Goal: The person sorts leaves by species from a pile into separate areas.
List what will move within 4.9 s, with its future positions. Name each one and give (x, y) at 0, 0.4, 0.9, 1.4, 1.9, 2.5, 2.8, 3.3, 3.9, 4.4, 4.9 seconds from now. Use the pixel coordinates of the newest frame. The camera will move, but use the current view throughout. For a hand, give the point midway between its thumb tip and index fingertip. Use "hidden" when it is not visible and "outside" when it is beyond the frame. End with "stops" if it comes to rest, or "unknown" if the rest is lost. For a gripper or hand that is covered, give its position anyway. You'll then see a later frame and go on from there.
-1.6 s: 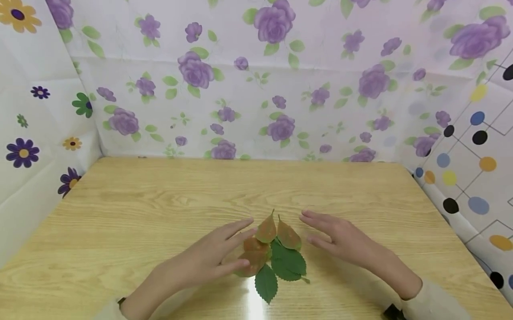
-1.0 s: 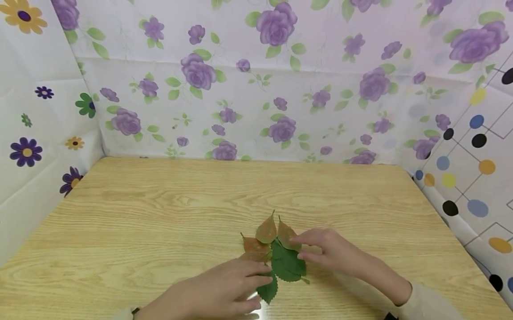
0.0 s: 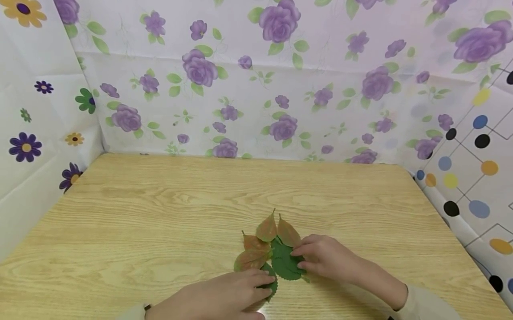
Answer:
green serrated leaf: (287, 259) (287, 258) (289, 260) (297, 252) (307, 218) (316, 184) (320, 176) (324, 180) stops
right hand: (290, 258) (288, 258) (287, 257) (288, 243) (300, 208) (313, 175) (318, 168) (323, 174) (322, 177) stops

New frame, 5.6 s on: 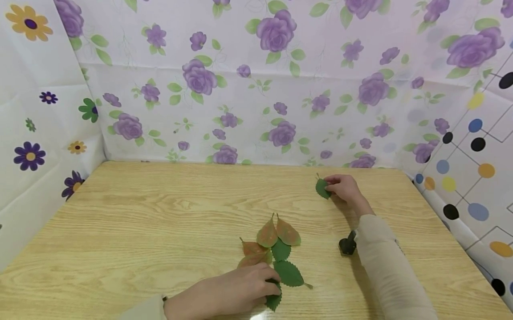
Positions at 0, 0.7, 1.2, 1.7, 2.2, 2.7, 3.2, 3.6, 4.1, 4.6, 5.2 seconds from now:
green serrated leaf: (273, 294) (277, 295) (281, 290) (291, 271) (293, 198) (303, 180) (306, 184) (307, 187) stops
green serrated leaf: (289, 274) (289, 274) (290, 291) stops
reddish-brown leaf: (253, 260) (238, 264) (226, 267) (231, 268) (238, 270) stops
left hand: (270, 296) (274, 296) (275, 297) (286, 261) (286, 194) (296, 178) (300, 180) (299, 185) stops

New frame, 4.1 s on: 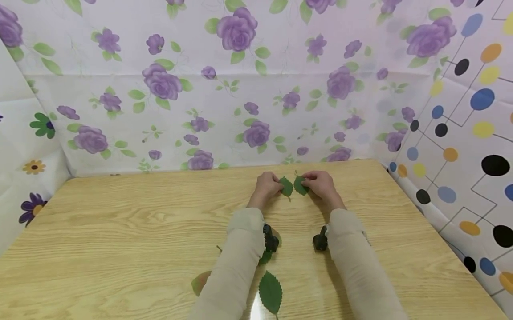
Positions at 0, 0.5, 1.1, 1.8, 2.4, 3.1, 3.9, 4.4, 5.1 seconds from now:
left hand: (277, 185) (277, 185) (277, 184) (280, 179) (277, 192) (258, 242) (257, 261) stops
right hand: (298, 178) (298, 178) (298, 179) (298, 179) (298, 179) (298, 179) (298, 180) (291, 185) (263, 263)

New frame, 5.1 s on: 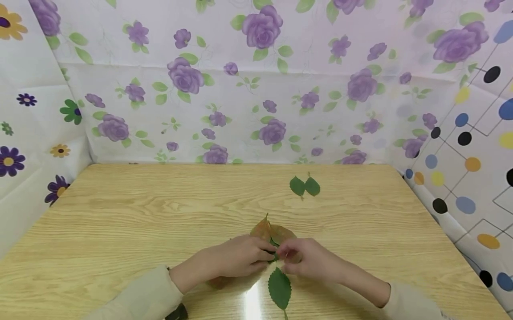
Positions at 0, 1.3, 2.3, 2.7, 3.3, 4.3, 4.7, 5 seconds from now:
green serrated leaf: (280, 289) (282, 282) (296, 215) (302, 190) (287, 178) (281, 183) stops
right hand: (275, 260) (276, 272) (293, 210) (302, 185) (286, 172) (283, 178) stops

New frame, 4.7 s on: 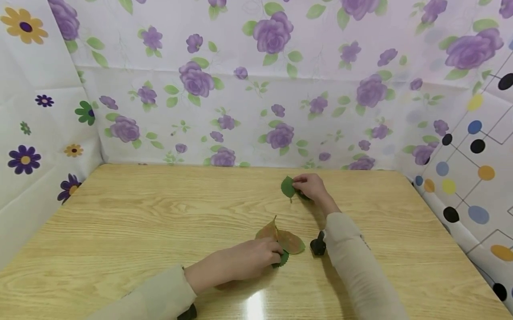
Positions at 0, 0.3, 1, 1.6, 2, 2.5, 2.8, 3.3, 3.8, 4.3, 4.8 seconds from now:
green serrated leaf: (281, 258) (282, 257) (282, 257) (282, 257) (282, 257) (283, 257) (284, 258) (283, 260) (276, 268) (276, 261) (271, 212)
left hand: (270, 263) (270, 263) (271, 263) (273, 263) (273, 265) (275, 264) (276, 267) (275, 269) (273, 267) (278, 252) (267, 204)
right hand: (289, 182) (289, 183) (287, 177) (284, 227) (286, 241) stops

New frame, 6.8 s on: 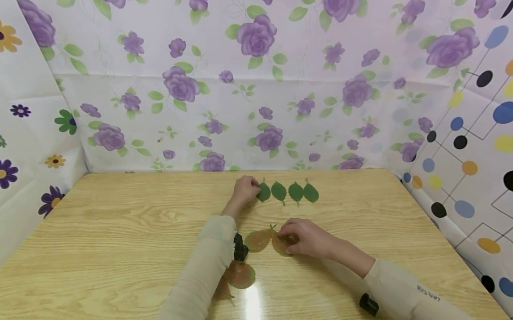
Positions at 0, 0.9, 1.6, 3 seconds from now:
left hand: (255, 188) (252, 188) (257, 216) (258, 231)

